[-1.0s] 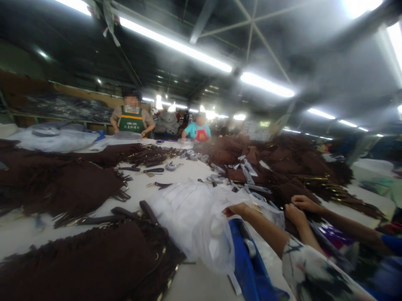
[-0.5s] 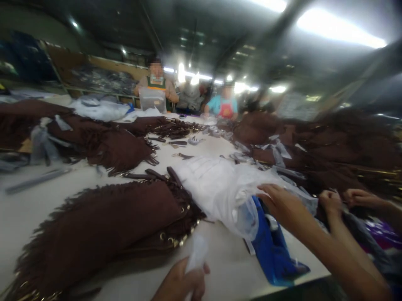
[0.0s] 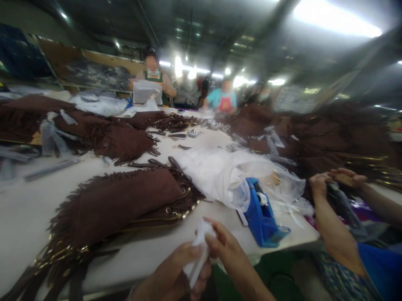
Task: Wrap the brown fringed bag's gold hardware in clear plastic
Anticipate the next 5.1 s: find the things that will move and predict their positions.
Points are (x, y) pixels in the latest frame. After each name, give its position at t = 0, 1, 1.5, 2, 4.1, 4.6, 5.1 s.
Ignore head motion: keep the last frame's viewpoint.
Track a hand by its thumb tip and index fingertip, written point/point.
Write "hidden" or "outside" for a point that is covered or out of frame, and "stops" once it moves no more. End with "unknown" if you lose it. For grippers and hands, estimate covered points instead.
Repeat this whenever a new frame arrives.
small clear plastic wrap: (199, 253) (204, 259) (204, 252) (208, 245) (242, 211) (237, 215) (232, 209)
left hand: (202, 243)/(212, 257) (206, 245)/(219, 252) (201, 231)/(217, 243) (215, 244)/(218, 249) unknown
right hand: (208, 232)/(204, 220) (208, 237)/(204, 222) (210, 234)/(206, 223) (209, 228)/(205, 222) (246, 213)/(236, 207) (240, 216)/(232, 207) (236, 214)/(228, 208)

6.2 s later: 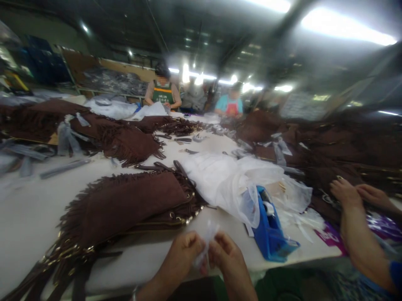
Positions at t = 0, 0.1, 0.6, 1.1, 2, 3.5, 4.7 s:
small clear plastic wrap: (207, 243) (203, 247) (205, 246) (212, 241) (210, 241) (86, 298) outside
left hand: (209, 238)/(205, 253) (206, 240)/(203, 255) (207, 238)/(203, 247) (205, 228)/(203, 244) (206, 239)/(200, 245) outside outside
right hand: (212, 240)/(209, 241) (208, 242)/(207, 244) (211, 238)/(212, 249) (221, 236)/(221, 246) (218, 237)/(220, 235) (103, 275)/(110, 281) (47, 284)/(64, 282)

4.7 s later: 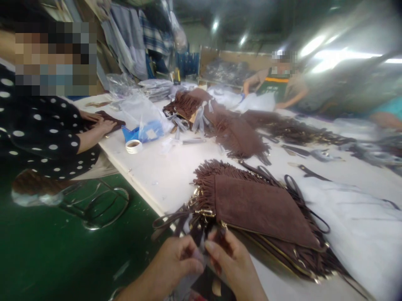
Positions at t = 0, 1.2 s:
small clear plastic wrap: (200, 261) (213, 249)
left hand: (201, 267)/(197, 263) (216, 233)/(219, 237)
right hand: (207, 240)/(209, 243) (224, 228)/(222, 238)

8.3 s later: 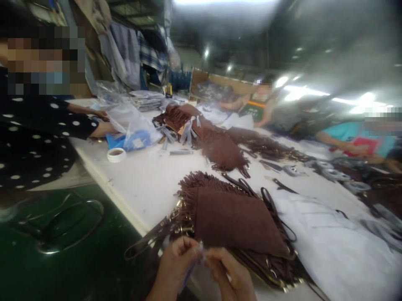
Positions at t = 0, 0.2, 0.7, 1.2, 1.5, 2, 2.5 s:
small clear plastic wrap: (197, 259) (196, 261) (197, 266) (201, 268) (199, 270) (195, 268) (193, 270)
left hand: (201, 248)/(197, 251) (199, 246)/(196, 251) (199, 249)/(199, 251) (203, 257)/(199, 252) (202, 252)/(198, 252) (198, 245)/(194, 250) (199, 247)/(194, 248)

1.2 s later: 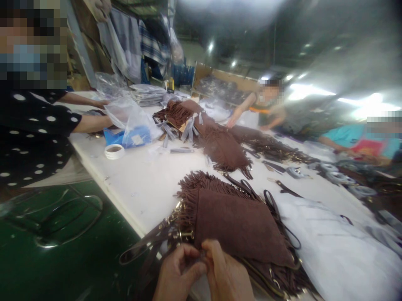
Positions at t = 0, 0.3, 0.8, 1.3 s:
small clear plastic wrap: (201, 278) (199, 280) (194, 277) (192, 280)
left hand: (203, 265)/(199, 259) (202, 260)/(198, 259) (199, 253)/(193, 256) (200, 255)/(193, 255)
right hand: (212, 262)/(204, 251) (211, 259)/(204, 252) (210, 256)/(203, 249) (207, 261)/(204, 263)

